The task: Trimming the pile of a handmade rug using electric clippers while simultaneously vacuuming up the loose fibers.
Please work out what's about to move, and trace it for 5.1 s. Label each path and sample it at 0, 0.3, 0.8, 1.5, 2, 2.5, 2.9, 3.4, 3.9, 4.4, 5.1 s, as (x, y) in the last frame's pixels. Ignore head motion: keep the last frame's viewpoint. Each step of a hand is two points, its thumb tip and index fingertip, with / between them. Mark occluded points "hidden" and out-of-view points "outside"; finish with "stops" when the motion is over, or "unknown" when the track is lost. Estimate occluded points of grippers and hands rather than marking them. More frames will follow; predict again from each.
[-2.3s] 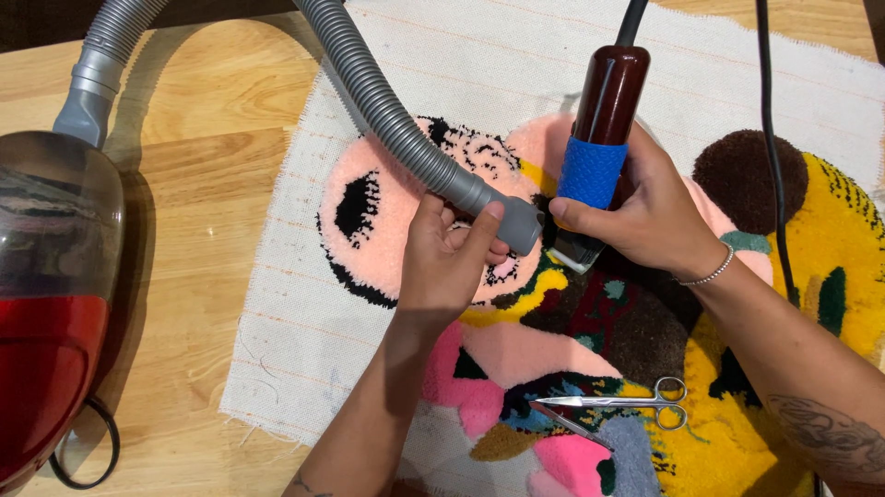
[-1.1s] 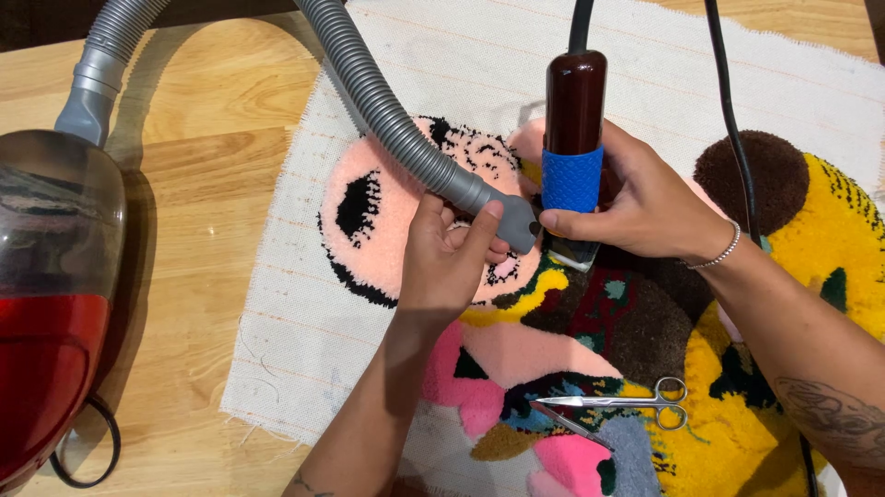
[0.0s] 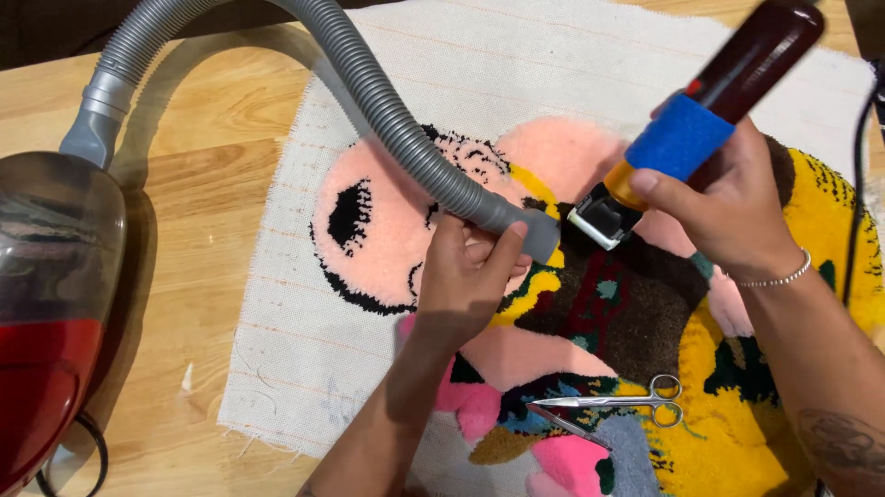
maroon electric clippers with blue grip: (694, 124) (740, 210) (712, 239) (701, 249) (712, 260) (700, 265) (697, 270) (703, 285) (694, 282) (702, 300) (681, 309)
left hand: (517, 229)/(503, 212) (528, 232)/(515, 213) (513, 220)/(502, 202) (504, 215)/(495, 201) stops
right hand: (637, 181)/(667, 122) (676, 231)/(711, 199) (641, 264)/(689, 218) (626, 269)/(678, 230) (635, 270)/(685, 247) (625, 275)/(687, 245) (621, 276)/(686, 246) (625, 283)/(697, 261) (616, 287)/(687, 255) (619, 293)/(699, 267) (604, 298)/(682, 273)

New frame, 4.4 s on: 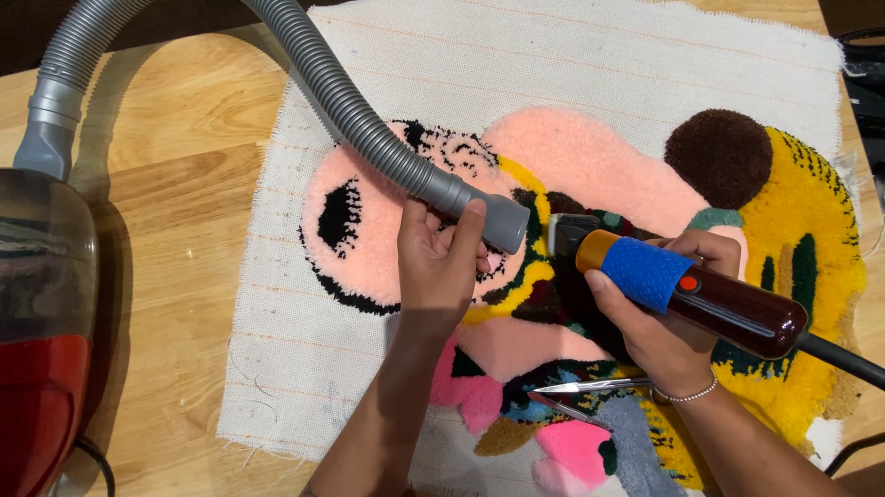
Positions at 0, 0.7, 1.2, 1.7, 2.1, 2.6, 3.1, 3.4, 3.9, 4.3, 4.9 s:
maroon electric clippers with blue grip: (673, 280) (654, 290) (659, 293) (652, 287) (709, 260) (745, 214) (717, 231) (701, 232) (687, 233) (684, 239) (689, 241)
grey ribbed vacuum hose with nozzle: (339, 94) (337, 93) (338, 94) (337, 94) (337, 90) (348, 77) (354, 69) (360, 67) stops
left hand: (478, 203)/(464, 187) (480, 203)/(468, 190) (480, 203)/(467, 190) (481, 203)/(468, 189) (499, 212)/(489, 204) (526, 223)/(512, 205) (514, 211)/(503, 197) stops
right hand: (594, 278)/(670, 248) (579, 284)/(653, 254) (584, 283)/(661, 257) (576, 277)/(652, 253) (630, 251)/(705, 242) (707, 218)/(711, 212) (665, 248)/(681, 239) (637, 255)/(680, 229) (622, 254)/(670, 223) (623, 250)/(662, 232) (629, 250)/(666, 234)

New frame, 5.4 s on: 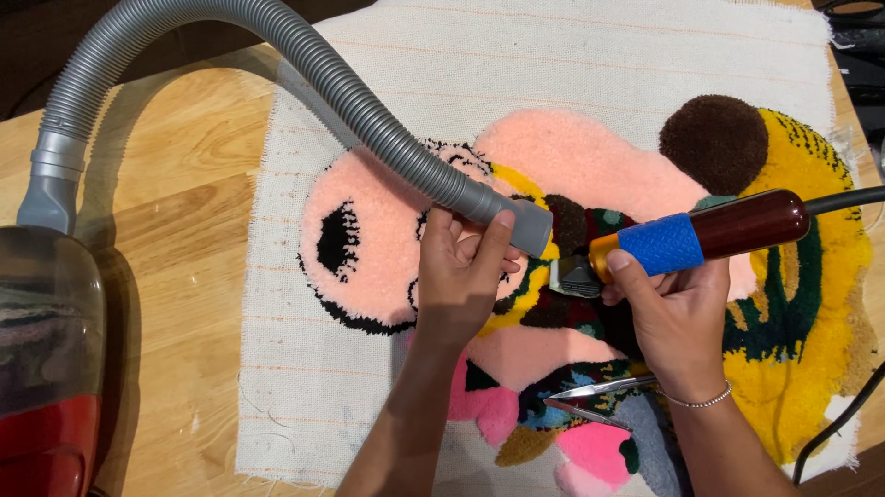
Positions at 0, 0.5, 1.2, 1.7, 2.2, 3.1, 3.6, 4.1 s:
maroon electric clippers with blue grip: (678, 243) (682, 244) (668, 243) (678, 247) (666, 249) (713, 249) (704, 106) (619, 141)
grey ribbed vacuum hose with nozzle: (340, 87) (339, 86) (338, 88) (339, 87) (338, 88) (327, 90) (289, 107) (270, 163)
left hand: (506, 217)/(493, 201) (505, 216)/(493, 199) (503, 215)/(492, 196) (503, 216)/(491, 195) (502, 215)/(489, 193) (511, 223)/(497, 206) (481, 230)/(464, 218) (475, 264)/(457, 252)
right hand: (618, 253)/(652, 234) (625, 253)/(651, 239) (611, 253)/(646, 233) (618, 256)/(655, 237) (607, 256)/(641, 242) (676, 241)/(685, 240) (664, 146)/(663, 120) (586, 172)/(583, 151)

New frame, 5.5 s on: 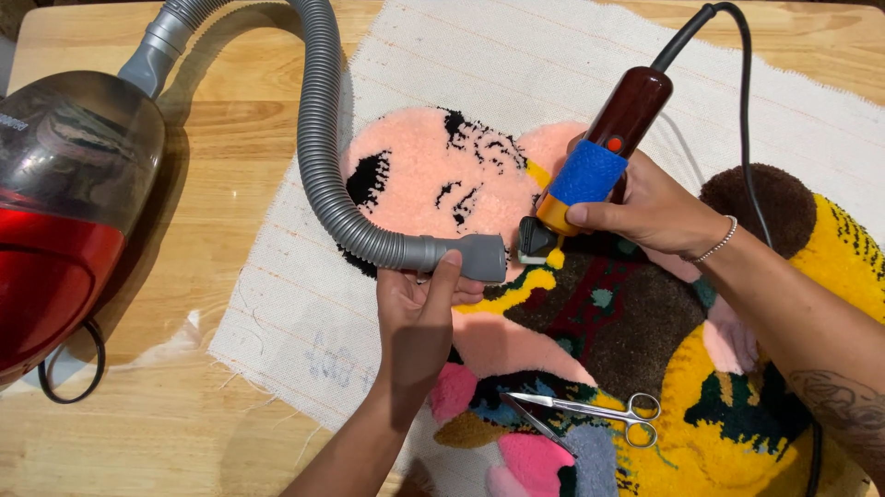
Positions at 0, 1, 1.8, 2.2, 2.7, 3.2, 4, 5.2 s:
maroon electric clippers with blue grip: (595, 166) (579, 165) (570, 158) (563, 163) (554, 167) (560, 157) (584, 138) (732, 227)
grey ribbed vacuum hose with nozzle: (317, 138) (317, 139) (314, 138) (315, 138) (316, 137) (315, 137) (356, 130) (434, 112)
left hand: (454, 256)/(440, 250) (455, 258)/(442, 252) (452, 258)/(438, 251) (453, 259)/(438, 251) (454, 259)/(438, 252) (453, 259)/(438, 251) (494, 255)/(477, 240) (535, 238)/(522, 216)
right hand: (569, 214)/(566, 158) (563, 219)/(544, 154) (560, 216)/(535, 158) (556, 220)/(529, 161) (555, 220)/(527, 175) (556, 213)/(526, 164) (582, 182)/(555, 139) (671, 247)/(689, 227)

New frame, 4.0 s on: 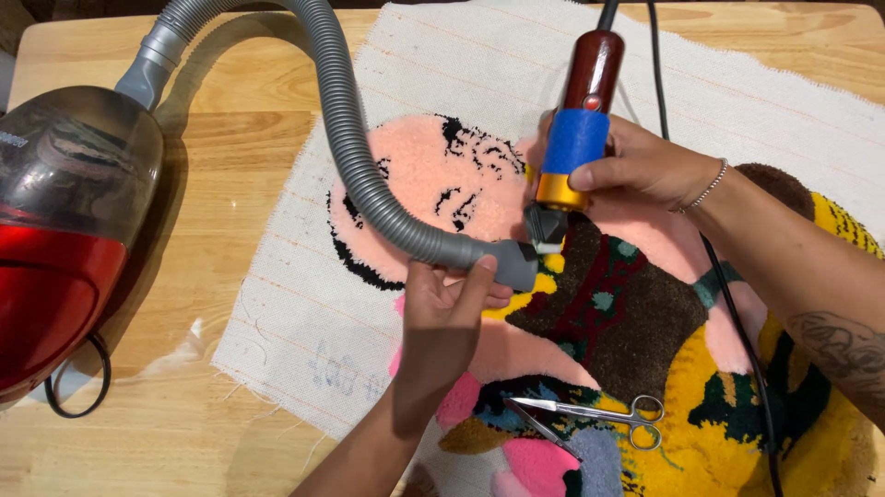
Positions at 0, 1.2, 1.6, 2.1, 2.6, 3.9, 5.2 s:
maroon electric clippers with blue grip: (575, 141) (724, 228) (733, 288) (719, 332) (713, 328) (720, 309) (699, 274)
grey ribbed vacuum hose with nozzle: (347, 138) (425, 118) (421, 106) (424, 105) stops
left hand: (488, 260)/(471, 245) (528, 242)/(516, 220) (527, 244)/(518, 218) (531, 250)/(525, 220) (529, 246)/(523, 217) stops
right hand: (574, 185)/(547, 142) (663, 248)/(682, 228) (659, 309)/(690, 277) (635, 330)/(698, 307) (634, 324)/(692, 304) (648, 310)/(689, 289) (636, 297)/(669, 261)

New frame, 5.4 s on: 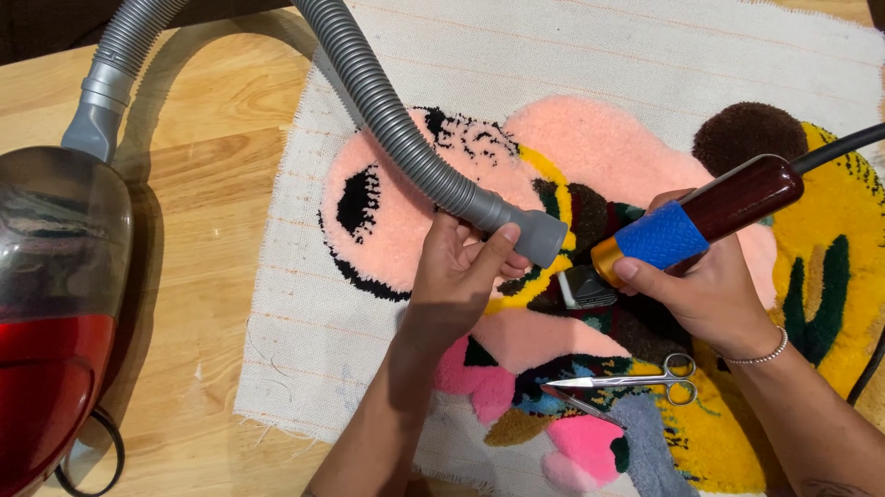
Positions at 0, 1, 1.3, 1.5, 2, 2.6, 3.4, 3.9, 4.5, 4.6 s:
maroon electric clippers with blue grip: (675, 232) (640, 203) (622, 199) (622, 193) (610, 196) (614, 194) (634, 204) (629, 219) stops
left hand: (509, 230)/(497, 204) (508, 226)/(497, 199) (503, 226)/(494, 200) (500, 231)/(490, 207) (488, 239)/(480, 215) (483, 237)/(476, 211) stops
right hand: (618, 266)/(645, 222) (601, 264)/(607, 189) (592, 262)/(584, 194) (598, 258)/(588, 197) (594, 260)/(577, 204) (594, 253)/(580, 199) (598, 261)/(594, 203) (592, 270)/(593, 208) (598, 270)/(604, 205) (594, 274)/(601, 210)

